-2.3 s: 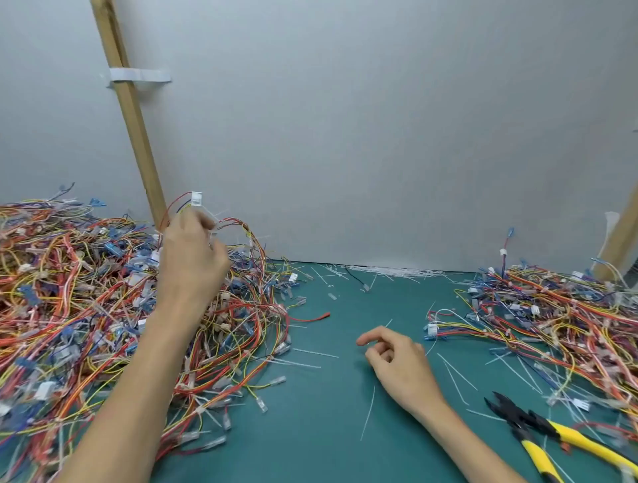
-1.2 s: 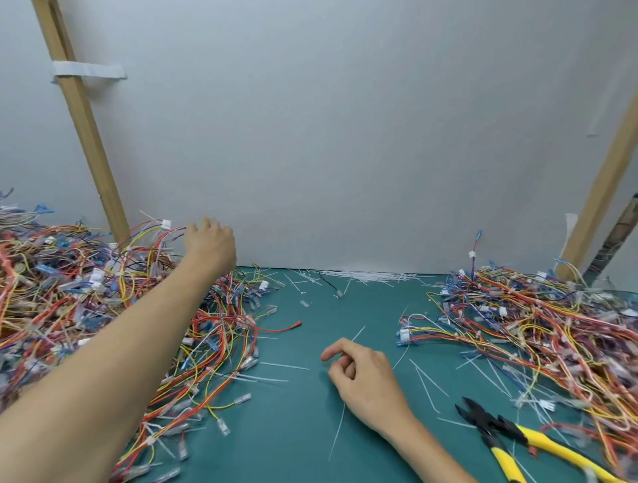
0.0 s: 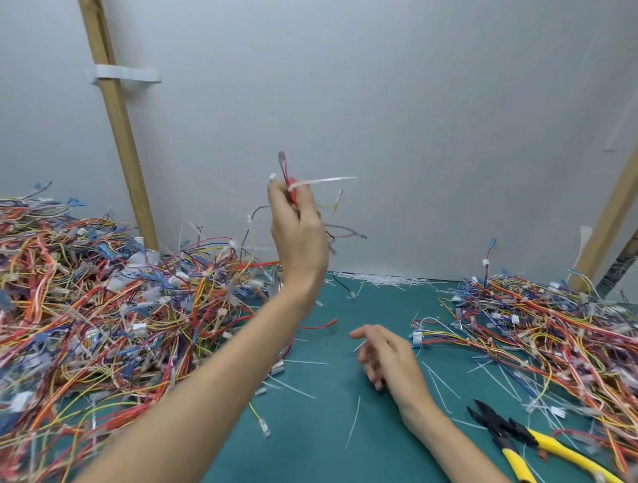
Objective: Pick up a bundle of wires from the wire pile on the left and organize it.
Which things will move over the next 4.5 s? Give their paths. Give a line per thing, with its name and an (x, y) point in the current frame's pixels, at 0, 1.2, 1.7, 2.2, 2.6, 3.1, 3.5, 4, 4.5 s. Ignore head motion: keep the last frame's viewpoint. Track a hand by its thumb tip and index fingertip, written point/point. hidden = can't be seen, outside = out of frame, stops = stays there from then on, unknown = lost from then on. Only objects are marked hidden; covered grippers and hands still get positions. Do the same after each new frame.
red and yellow wire bundle: (281, 254) (345, 355) (345, 353) (334, 350) (324, 357) (314, 343) (311, 343) (326, 360) (325, 372)
left hand: (302, 185)/(309, 193) (289, 342)/(314, 318) (261, 326)/(264, 305) (229, 311)/(240, 287) (243, 304)/(240, 301) (252, 281)/(237, 280) (252, 277)/(246, 273) (292, 282)/(296, 280) (289, 297)/(269, 286)
right hand: (364, 329)/(349, 339) (399, 325)/(391, 330) (410, 325)/(403, 334) (403, 330)/(399, 343) (394, 336)/(393, 346) (374, 342)/(370, 351) (376, 340)/(375, 353) (376, 339)/(379, 355) (383, 334)/(384, 351)

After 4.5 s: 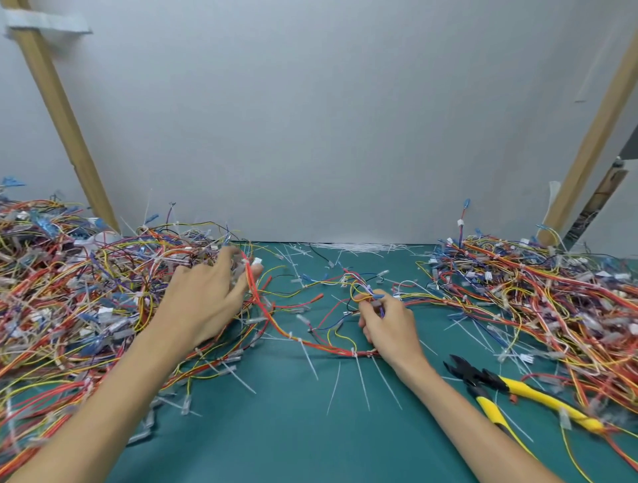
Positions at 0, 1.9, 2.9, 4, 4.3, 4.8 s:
red and yellow wire bundle: (304, 342) hidden (367, 382) (372, 380) (376, 381) (395, 361)

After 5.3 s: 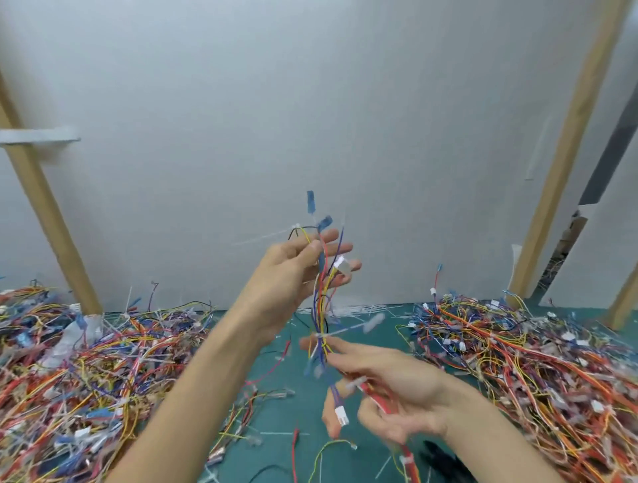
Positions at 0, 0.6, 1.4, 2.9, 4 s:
red and yellow wire bundle: (349, 373) (364, 433) (354, 440) (345, 400) (336, 407)
left hand: (319, 246)/(337, 243) (294, 340)/(301, 322) (303, 352)/(321, 338) (287, 317)/(291, 305) (273, 312)/(275, 309)
right hand: (324, 360)/(303, 355) (308, 399)/(302, 388) (319, 371)/(328, 363) (310, 360)/(323, 329) (313, 363)/(290, 364)

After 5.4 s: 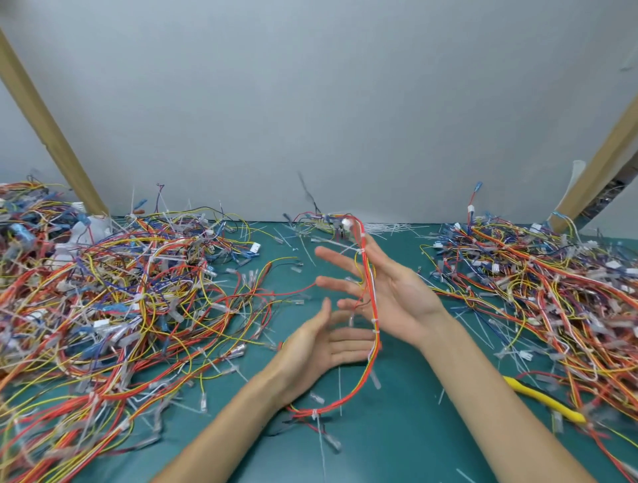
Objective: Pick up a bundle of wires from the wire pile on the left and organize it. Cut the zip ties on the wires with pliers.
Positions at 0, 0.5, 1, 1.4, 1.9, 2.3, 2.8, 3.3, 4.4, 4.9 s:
red and yellow wire bundle: (375, 319) (369, 342) (369, 351) (369, 349) (373, 343) (394, 352) (416, 348) (362, 381) (364, 387) (354, 390)
yellow-handled cutting pliers: (533, 394) (533, 394) (533, 394) (533, 394) (533, 394) (533, 394) (533, 394) (533, 394) (474, 401) (412, 298)
left hand: (331, 295)/(364, 310) (353, 335)/(408, 360) (340, 325)/(406, 353) (340, 326)/(408, 359) (375, 407)/(415, 387) (320, 303)/(371, 329) (324, 308)/(346, 327) (309, 276)/(327, 280) (300, 295)/(303, 299) (309, 297)/(317, 311)
right hand: (360, 243)/(342, 221) (352, 273)/(347, 248) (358, 272)/(353, 251) (358, 271)/(351, 251) (361, 276)/(355, 250) (372, 278)/(350, 255) (372, 252)/(356, 259) (322, 364)/(310, 361) (472, 414)/(470, 375) (398, 302)/(406, 307)

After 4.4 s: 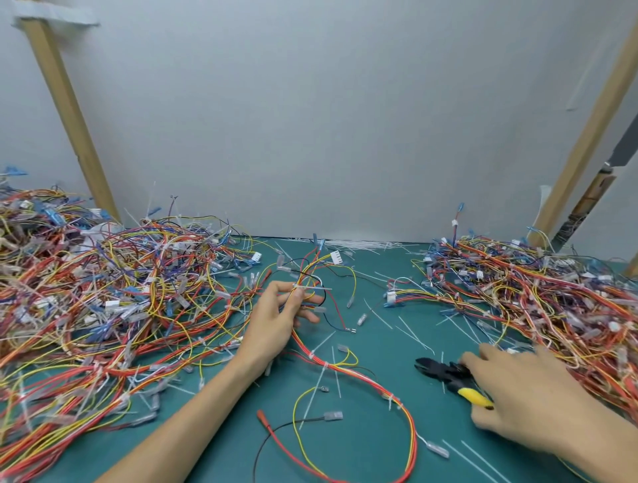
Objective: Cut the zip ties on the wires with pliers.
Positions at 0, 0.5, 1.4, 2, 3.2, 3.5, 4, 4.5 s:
red and yellow wire bundle: (359, 377) (349, 378) (353, 366) (351, 374) (351, 385) (350, 385) (352, 385) (367, 397)
yellow-handled cutting pliers: (464, 384) (399, 279) (369, 302) (360, 309) (359, 315) (357, 315) (355, 319) (361, 329)
left hand: (299, 288)/(301, 294) (307, 289)/(314, 303) (310, 301)/(315, 310) (323, 310)/(325, 329) (328, 318)/(314, 339) (327, 321)/(310, 339) (328, 320)/(317, 333) (336, 318)/(327, 321)
right hand: (462, 397)/(459, 365) (388, 285)/(397, 293) (362, 320)/(375, 317) (357, 325)/(362, 305) (352, 332)/(361, 312) (353, 329)/(362, 313) (351, 332)/(360, 311) (354, 333)/(367, 317)

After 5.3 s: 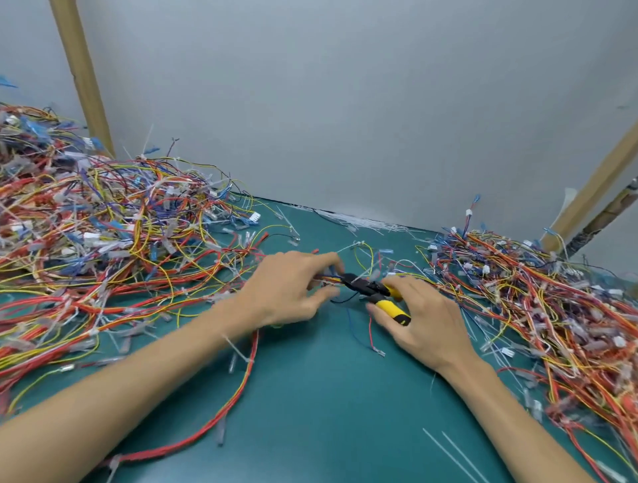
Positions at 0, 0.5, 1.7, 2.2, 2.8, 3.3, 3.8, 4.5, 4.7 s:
yellow-handled cutting pliers: (382, 299) (374, 308) (364, 305) stops
left hand: (337, 286)/(342, 272) (329, 286)/(319, 298) (324, 273)/(308, 289) (324, 272)/(306, 289) (323, 274)/(322, 279) stops
right hand: (370, 306)/(380, 288) (361, 311)/(371, 301) (355, 307)/(369, 301) (353, 308)/(367, 301) (355, 307)/(369, 301) (358, 307)/(369, 289) (357, 307)/(372, 298) (357, 307)/(371, 299) (358, 307)/(368, 292)

